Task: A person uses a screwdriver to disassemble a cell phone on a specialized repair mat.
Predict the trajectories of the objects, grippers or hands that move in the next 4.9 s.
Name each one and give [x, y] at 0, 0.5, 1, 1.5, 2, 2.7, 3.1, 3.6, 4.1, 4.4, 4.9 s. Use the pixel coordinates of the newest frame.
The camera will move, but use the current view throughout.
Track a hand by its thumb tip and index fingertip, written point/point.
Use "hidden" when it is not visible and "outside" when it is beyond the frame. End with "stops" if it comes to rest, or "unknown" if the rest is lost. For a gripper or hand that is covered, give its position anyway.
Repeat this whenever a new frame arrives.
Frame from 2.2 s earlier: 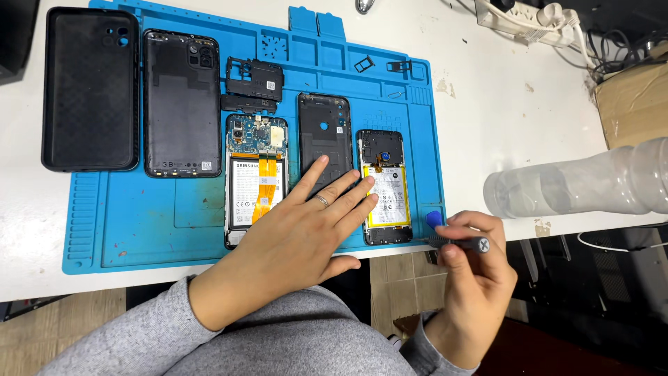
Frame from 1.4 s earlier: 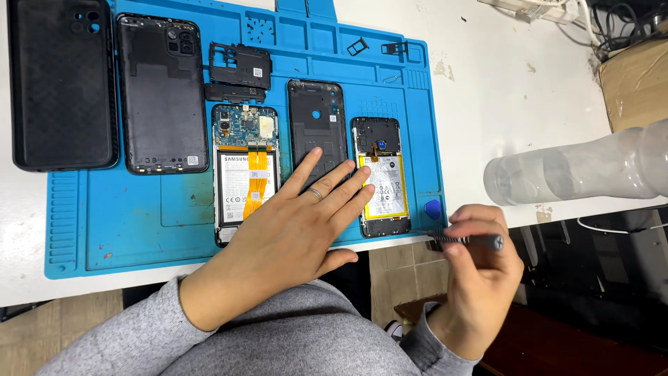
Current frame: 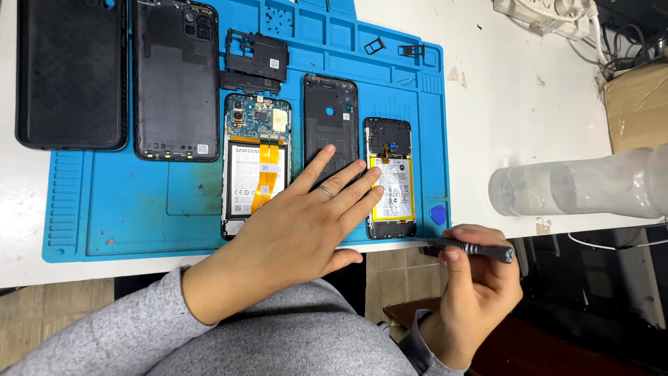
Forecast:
grey metal precision screwdriver: [466, 248] [461, 245] [451, 251] [450, 241] [450, 239] [446, 249] [444, 250] [445, 246] [454, 243] [447, 252] [441, 246]
right hand: [453, 240]/[460, 240] [447, 238]/[453, 238] [437, 249]/[433, 240] [449, 243]/[453, 215] [460, 243]/[468, 225] [446, 246]/[446, 246] [438, 248]/[451, 251] [444, 242]/[451, 246] [448, 241]/[457, 235] [438, 246]/[448, 244] [432, 239]/[440, 239]

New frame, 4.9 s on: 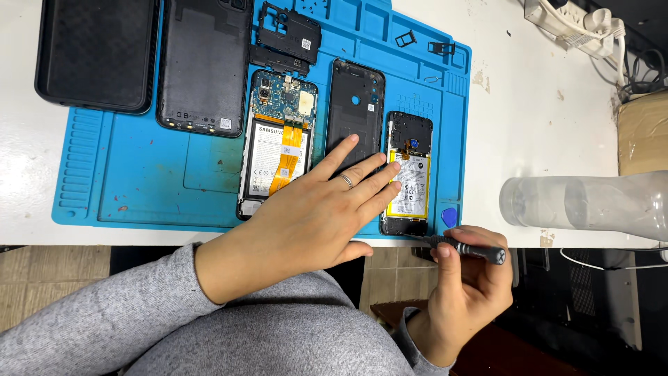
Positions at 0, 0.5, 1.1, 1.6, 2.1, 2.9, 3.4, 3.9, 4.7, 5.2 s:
grey metal precision screwdriver: [457, 247] [450, 248] [448, 250] [450, 246] [452, 242] [458, 248] [455, 243] [451, 248] [447, 247] [439, 253]
right hand: [448, 239]/[457, 240] [457, 250]/[446, 246] [454, 250]/[459, 250] [446, 244]/[467, 249] [450, 243]/[474, 242] [459, 236]/[483, 237] [448, 245]/[458, 240] [445, 243]/[461, 244] [440, 241]/[452, 242] [440, 259]/[431, 249]

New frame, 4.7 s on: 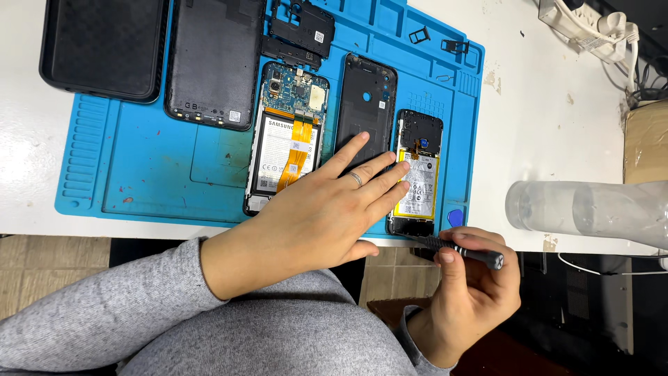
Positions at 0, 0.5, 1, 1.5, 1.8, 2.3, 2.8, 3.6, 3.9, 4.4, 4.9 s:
grey metal precision screwdriver: [454, 249] [447, 255] [446, 246] [446, 241] [444, 246] [447, 248] [450, 243] [452, 240] [451, 243] [451, 245] [490, 251]
right hand: [447, 243]/[460, 244] [449, 261]/[439, 251] [447, 245]/[459, 245] [453, 241]/[470, 240] [440, 246]/[467, 250] [450, 248]/[456, 247] [451, 249]/[474, 241] [471, 244]/[456, 234] [448, 244]/[465, 225] [451, 237]/[446, 239] [494, 258]/[509, 253]

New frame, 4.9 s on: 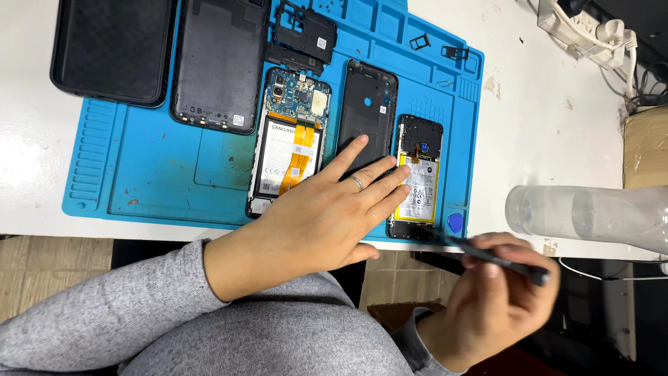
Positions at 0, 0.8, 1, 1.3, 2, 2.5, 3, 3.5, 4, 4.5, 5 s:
grey metal precision screwdriver: [485, 255] [479, 250] [509, 253] [519, 237] [522, 224] [521, 223] [521, 223] [494, 259] [459, 243] [455, 246] [453, 248]
left hand: [375, 257]/[403, 190] [392, 250]/[416, 188] [426, 230]/[419, 227] [429, 233]/[413, 236] [431, 238]/[406, 245] [433, 239]/[407, 239] [430, 240]/[406, 239] [408, 234]/[420, 222] [391, 255]/[413, 198] [350, 262]/[409, 205] [342, 258]/[402, 204]
right hand: [490, 262]/[504, 257] [492, 256]/[496, 251] [517, 257]/[524, 255] [530, 240]/[532, 240] [537, 227]/[539, 224] [534, 226]/[537, 222] [534, 225]/[537, 222] [493, 268]/[506, 257] [449, 237]/[469, 241] [448, 242]/[467, 244] [448, 249]/[461, 241]

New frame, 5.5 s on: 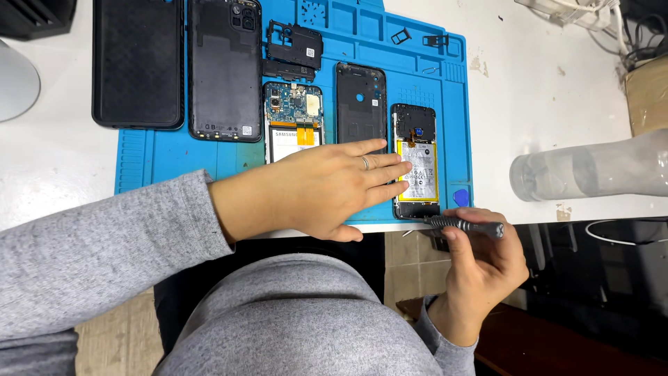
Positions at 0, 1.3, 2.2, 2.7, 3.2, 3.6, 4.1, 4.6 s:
grey metal precision screwdriver: [457, 223] [449, 225] [447, 221] [452, 214] [453, 215] [453, 213] [457, 206] [408, 198]
left hand: [359, 241]/[405, 187] [358, 244]/[404, 188] [360, 240]/[404, 186] [360, 235]/[402, 188] [359, 232]/[403, 187] [359, 230]/[404, 186] [367, 228]/[411, 181] [367, 230]/[404, 186]
right hand: [448, 221]/[462, 218] [439, 221]/[430, 215] [431, 220]/[447, 217] [440, 211]/[452, 211] [444, 211]/[451, 209] [446, 209]/[453, 207] [446, 206]/[450, 203] [403, 214]/[402, 199]

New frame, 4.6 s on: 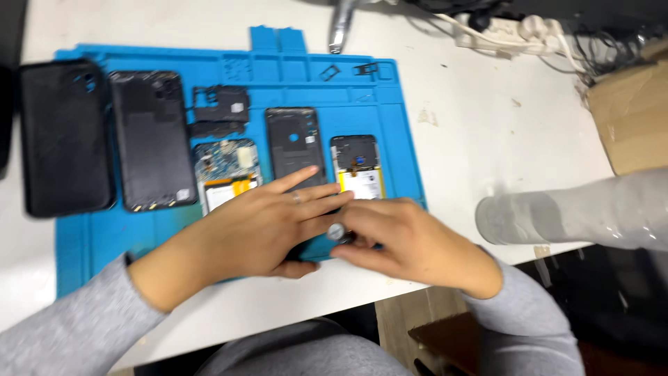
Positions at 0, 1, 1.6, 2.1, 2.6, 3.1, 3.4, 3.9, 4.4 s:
grey metal precision screwdriver: [340, 234] [340, 219] [403, 221] [400, 194] [399, 180] [397, 182] [396, 181] [406, 166] [405, 163]
left hand: [316, 268]/[347, 218] [314, 273]/[343, 219] [319, 278]/[353, 221] [343, 240]/[344, 238] [368, 236]/[356, 245] [372, 248]/[363, 249] [374, 249]/[363, 247] [351, 214]/[345, 224] [278, 66]/[285, 72]
right hand: [336, 252]/[335, 236] [339, 249]/[342, 227] [400, 241]/[392, 216] [402, 209]/[400, 184] [398, 191]/[403, 176] [400, 196]/[401, 177] [398, 193]/[400, 176] [404, 176]/[409, 160] [407, 172]/[411, 157]

